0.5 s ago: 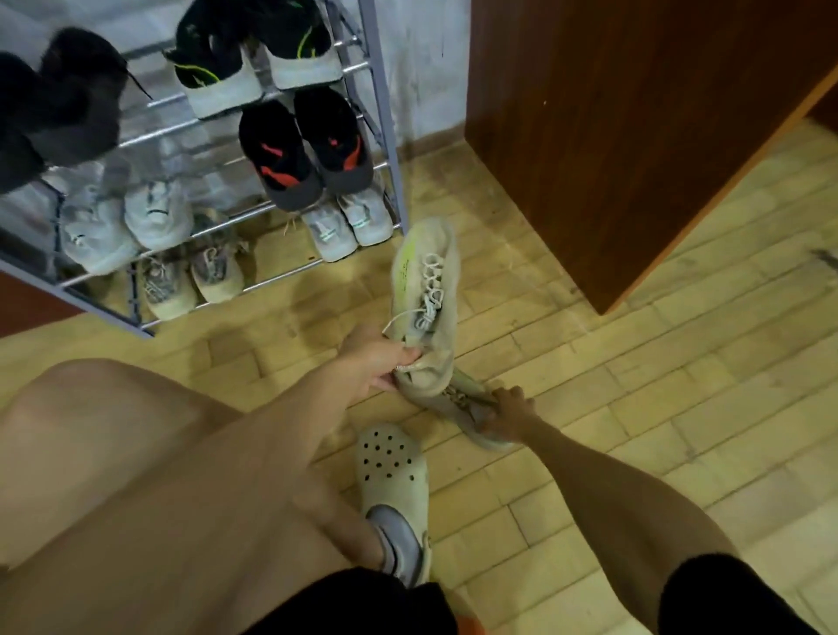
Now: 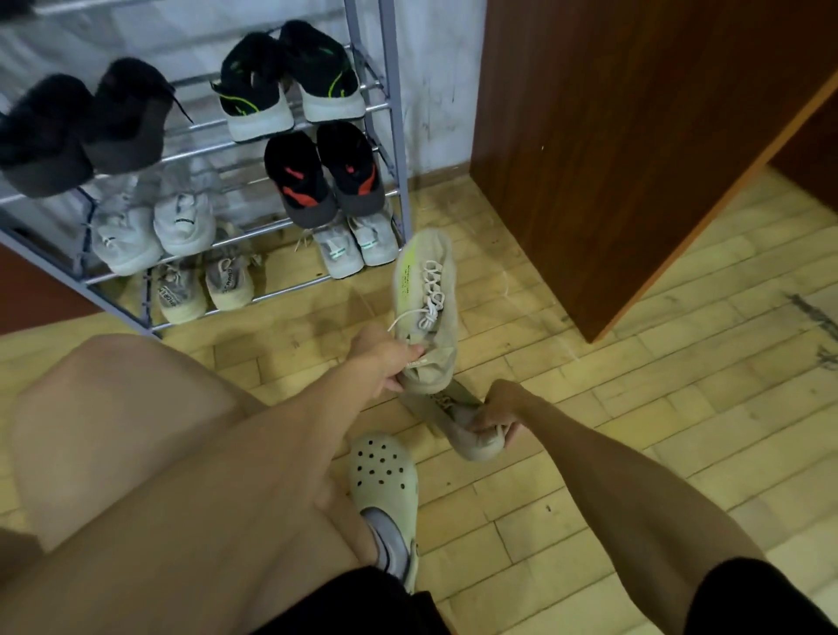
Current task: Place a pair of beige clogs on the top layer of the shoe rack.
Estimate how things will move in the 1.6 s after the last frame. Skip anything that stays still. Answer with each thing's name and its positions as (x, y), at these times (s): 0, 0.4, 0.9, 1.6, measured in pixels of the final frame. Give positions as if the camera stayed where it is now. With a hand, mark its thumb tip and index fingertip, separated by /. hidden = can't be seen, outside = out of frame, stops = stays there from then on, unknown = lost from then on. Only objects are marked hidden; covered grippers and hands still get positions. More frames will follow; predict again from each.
beige lace-up sneaker: (424, 310) (390, 211) outside outside
beige lace-up sneaker: (453, 414) (472, 242) outside outside
left hand: (429, 350)/(407, 349) (395, 268)/(377, 269) outside outside
right hand: (468, 432)/(490, 428) (477, 281)/(488, 287) outside outside

